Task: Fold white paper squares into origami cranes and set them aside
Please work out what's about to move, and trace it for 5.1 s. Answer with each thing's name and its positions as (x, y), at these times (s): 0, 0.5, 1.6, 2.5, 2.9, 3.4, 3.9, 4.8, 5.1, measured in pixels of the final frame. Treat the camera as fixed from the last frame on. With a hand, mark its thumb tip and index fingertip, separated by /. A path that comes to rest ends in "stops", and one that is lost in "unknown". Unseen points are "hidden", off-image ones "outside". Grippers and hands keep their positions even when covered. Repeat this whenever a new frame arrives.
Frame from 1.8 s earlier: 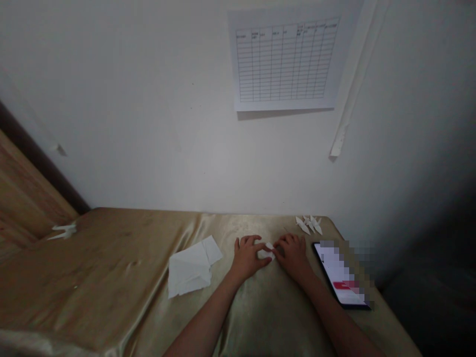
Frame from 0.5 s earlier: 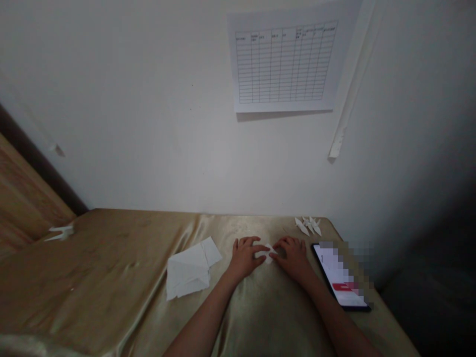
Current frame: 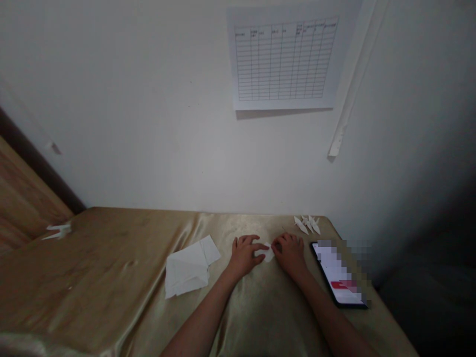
right hand: (274, 246)/(273, 246) (272, 253)/(269, 250) (279, 255)/(270, 253) (271, 255)/(270, 253) (272, 255)/(270, 252) (273, 254)/(271, 252) (273, 255)/(271, 252) (270, 252)/(270, 253) (270, 252)/(271, 252)

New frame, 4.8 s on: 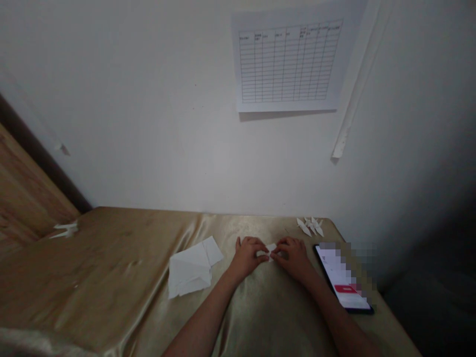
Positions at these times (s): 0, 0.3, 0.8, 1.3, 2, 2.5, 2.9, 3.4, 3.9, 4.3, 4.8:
left hand: (269, 257)/(270, 254) (268, 254)/(269, 255) (266, 254)/(266, 253) (265, 253)/(265, 252) (265, 253)/(268, 249) (266, 253)/(267, 250) (265, 254)/(266, 249) (263, 253)/(266, 249) (267, 255)/(267, 250) (265, 255)/(267, 250) (262, 255)/(264, 243)
right hand: (272, 254)/(273, 255) (273, 253)/(273, 253) (276, 253)/(275, 253) (275, 252)/(274, 253) (274, 253)/(271, 249) (273, 253)/(271, 249) (273, 253)/(272, 248) (281, 256)/(271, 243) (275, 253)/(270, 247) (278, 255)/(270, 246) (283, 256)/(271, 246)

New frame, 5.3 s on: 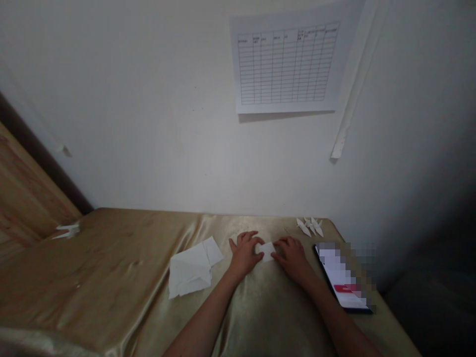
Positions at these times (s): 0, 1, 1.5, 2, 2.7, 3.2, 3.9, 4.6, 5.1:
left hand: (262, 254)/(264, 245) (261, 246)/(262, 241) (270, 257)/(272, 250) (268, 260)/(271, 249) (268, 263)/(271, 249) (267, 261)/(270, 249) (270, 264)/(270, 249) (272, 266)/(270, 252) (274, 268)/(269, 253)

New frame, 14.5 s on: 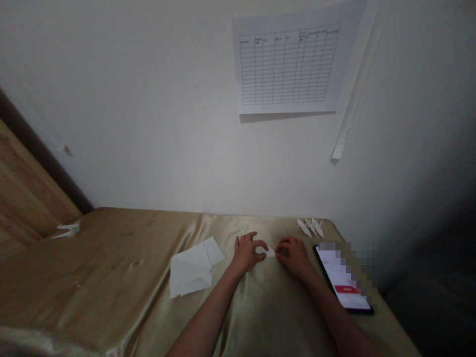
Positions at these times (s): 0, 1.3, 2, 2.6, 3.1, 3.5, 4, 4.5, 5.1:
left hand: (264, 256)/(267, 249) (262, 254)/(265, 251) (269, 266)/(267, 255) (263, 252)/(266, 250) (265, 258)/(267, 253) (271, 269)/(266, 254) (267, 258)/(266, 255) stops

